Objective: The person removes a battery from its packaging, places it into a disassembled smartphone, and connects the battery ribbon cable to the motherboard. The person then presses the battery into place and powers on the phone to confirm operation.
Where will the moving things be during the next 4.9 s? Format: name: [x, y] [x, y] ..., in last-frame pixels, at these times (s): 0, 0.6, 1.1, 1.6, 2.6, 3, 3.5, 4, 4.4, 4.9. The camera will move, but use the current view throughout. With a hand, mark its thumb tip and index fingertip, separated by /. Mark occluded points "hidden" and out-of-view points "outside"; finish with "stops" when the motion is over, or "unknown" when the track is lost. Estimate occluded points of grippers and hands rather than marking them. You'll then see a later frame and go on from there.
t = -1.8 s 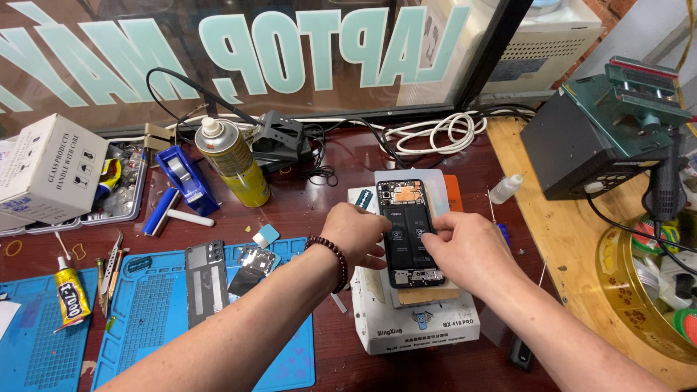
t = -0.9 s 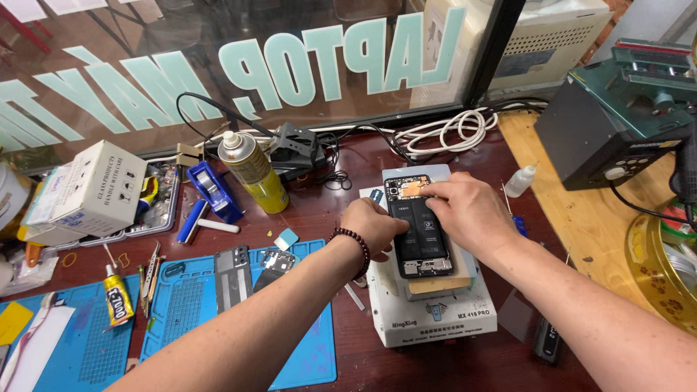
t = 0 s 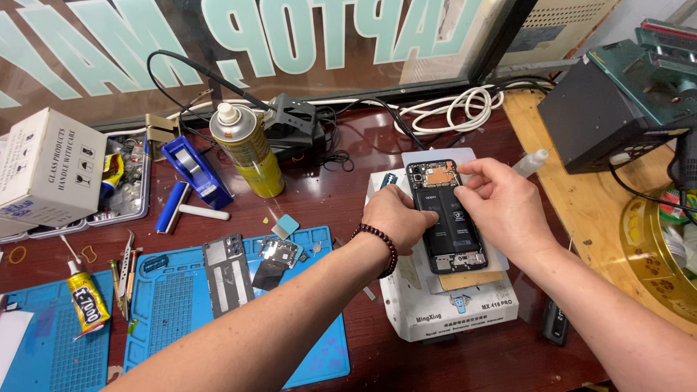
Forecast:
thin flat metal pry tool: [368, 292] [368, 292] [368, 292] [368, 292] [368, 292] [368, 292] [368, 292] [374, 287] [360, 225] [533, 187]
left hand: [438, 216]/[414, 213] [437, 214]/[412, 213] [436, 211]/[411, 211] [436, 212]/[409, 211] [435, 211]/[410, 210] [430, 208]/[410, 212] [345, 270]/[346, 270] [346, 273]/[345, 269] [343, 236]/[337, 234] [466, 204]/[457, 197]
right hand: [461, 193]/[462, 175] [457, 192]/[455, 181] [456, 189]/[451, 177] [450, 190]/[449, 181] [448, 195]/[449, 180] [447, 195]/[448, 182] [453, 197]/[452, 182] [469, 192]/[466, 186] [508, 189]/[496, 195] [492, 185]/[477, 188]

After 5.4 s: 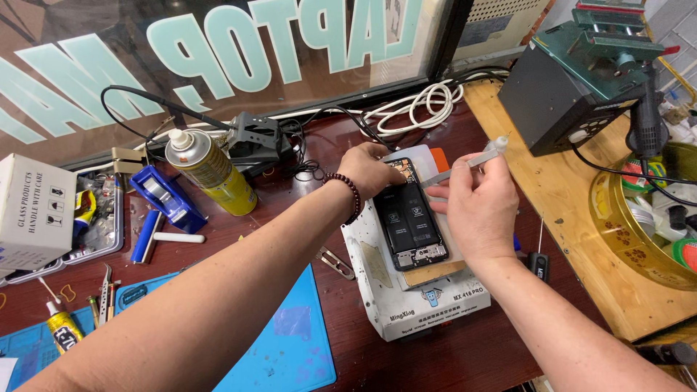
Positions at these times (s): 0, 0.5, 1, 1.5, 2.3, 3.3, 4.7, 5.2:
thin flat metal pry tool: [455, 170] [446, 169] [448, 173] [454, 173] [450, 179] [449, 178] [484, 166] [465, 165]
right hand: [457, 161]/[458, 162] [434, 171]/[444, 175] [436, 175]/[442, 182] [438, 175]/[442, 181] [435, 180]/[441, 182] [435, 180]/[443, 185] [469, 161]/[468, 168] [453, 163]/[452, 168]

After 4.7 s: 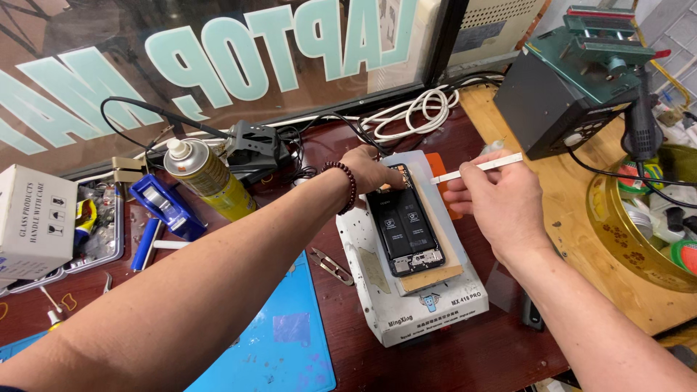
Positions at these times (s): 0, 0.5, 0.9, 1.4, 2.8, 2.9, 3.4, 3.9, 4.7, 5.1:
thin flat metal pry tool: [477, 169] [458, 168] [467, 172] [490, 182] [276, 259] [244, 274] [292, 311] [275, 327] stops
left hand: [404, 185]/[374, 155] [404, 183]/[376, 156] [405, 182]/[377, 155] [348, 161]/[353, 143] [293, 271]/[293, 275] [268, 286]/[265, 290] [301, 332]/[292, 337] [316, 282]/[305, 295] [287, 232]/[289, 236] [266, 273]/[268, 260]
right hand: [463, 164]/[463, 171] [448, 166]/[448, 171] [457, 169]/[453, 177] [480, 177]/[477, 181] [421, 233]/[434, 212] [426, 234]/[439, 212] [428, 239]/[447, 211] [427, 239]/[444, 214] [402, 227]/[413, 212] [410, 233]/[422, 218]

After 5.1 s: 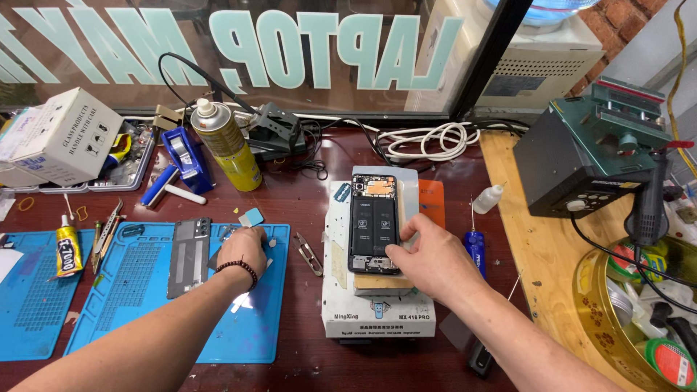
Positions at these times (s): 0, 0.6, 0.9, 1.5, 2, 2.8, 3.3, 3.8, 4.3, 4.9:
opened black smartphone with battery: [374, 223] [374, 223] [374, 223] [374, 223] [374, 223] [380, 215] [384, 165] [365, 164] [379, 161] [374, 165]
small SIM card tray: hidden hidden [372, 187] [414, 202] [414, 202] [415, 199] [416, 197] [421, 197] [428, 164] [419, 165]
left hand: [256, 252]/[261, 242] [324, 193]/[323, 193] [370, 190]/[368, 193] [360, 205]/[353, 211] [358, 204]/[356, 210] [377, 205]/[369, 195] [372, 176]/[371, 161] [348, 159]/[349, 158] [355, 164]/[363, 166] [351, 163]/[361, 165]
right hand: [389, 253]/[406, 244] [387, 200]/[388, 197] [379, 194]/[375, 182] [416, 203]/[414, 194] [416, 201]/[414, 194] [419, 202]/[416, 195] [419, 200]/[413, 194] [422, 195]/[418, 189] [437, 159]/[433, 148] [426, 161]/[430, 160]

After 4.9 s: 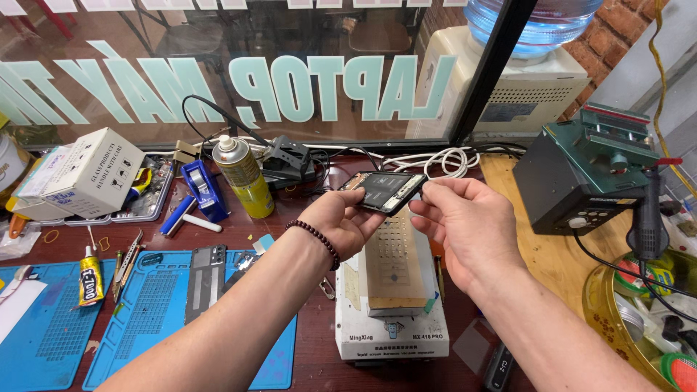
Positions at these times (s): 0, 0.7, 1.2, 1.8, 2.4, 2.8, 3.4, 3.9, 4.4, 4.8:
opened black smartphone with battery: [381, 192] [370, 179] [367, 192] [366, 191] [366, 188] [371, 194] [391, 189] [394, 200] [396, 208] [398, 215]
small SIM card tray: [423, 191] [421, 196] [410, 198] [410, 201] [409, 202] hidden hidden hidden hidden hidden
left hand: [358, 190]/[368, 191] [352, 175]/[349, 173] [346, 189]/[355, 192] [347, 189]/[354, 190] [351, 185]/[358, 184] [353, 186]/[359, 187] [378, 213]/[389, 203] [369, 188]/[378, 191] [373, 186]/[380, 191] [378, 192]/[381, 191]
right hand: [429, 186]/[433, 185] [425, 199]/[425, 190] [422, 189]/[419, 187] [422, 194]/[426, 192] [418, 200]/[419, 192] [415, 211]/[405, 195] [413, 215]/[402, 218] [410, 218]/[396, 219] [412, 206]/[401, 209] [411, 189]/[402, 188]

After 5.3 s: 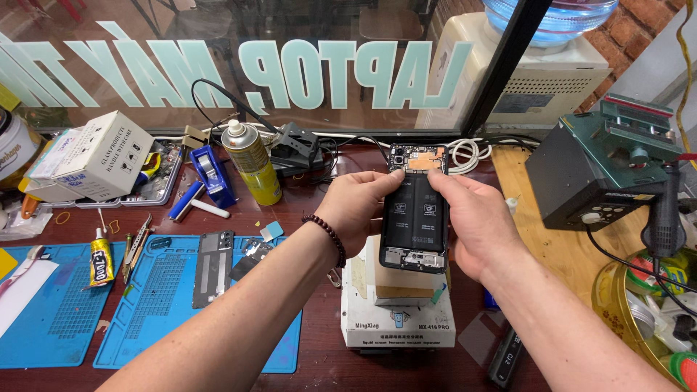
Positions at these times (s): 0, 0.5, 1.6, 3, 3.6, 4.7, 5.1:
opened black smartphone with battery: [415, 208] [421, 212] [421, 214] [416, 218] [415, 216] [414, 220] [415, 225]
left hand: [398, 173]/[400, 186] [400, 195]/[407, 193] [397, 212]/[408, 203] [394, 202]/[402, 202] [393, 195]/[400, 199] [391, 192]/[399, 203] [372, 194]/[397, 204]
right hand: [436, 173]/[421, 178] [441, 176]/[426, 183] [446, 180]/[431, 188] [439, 189]/[423, 192] stops

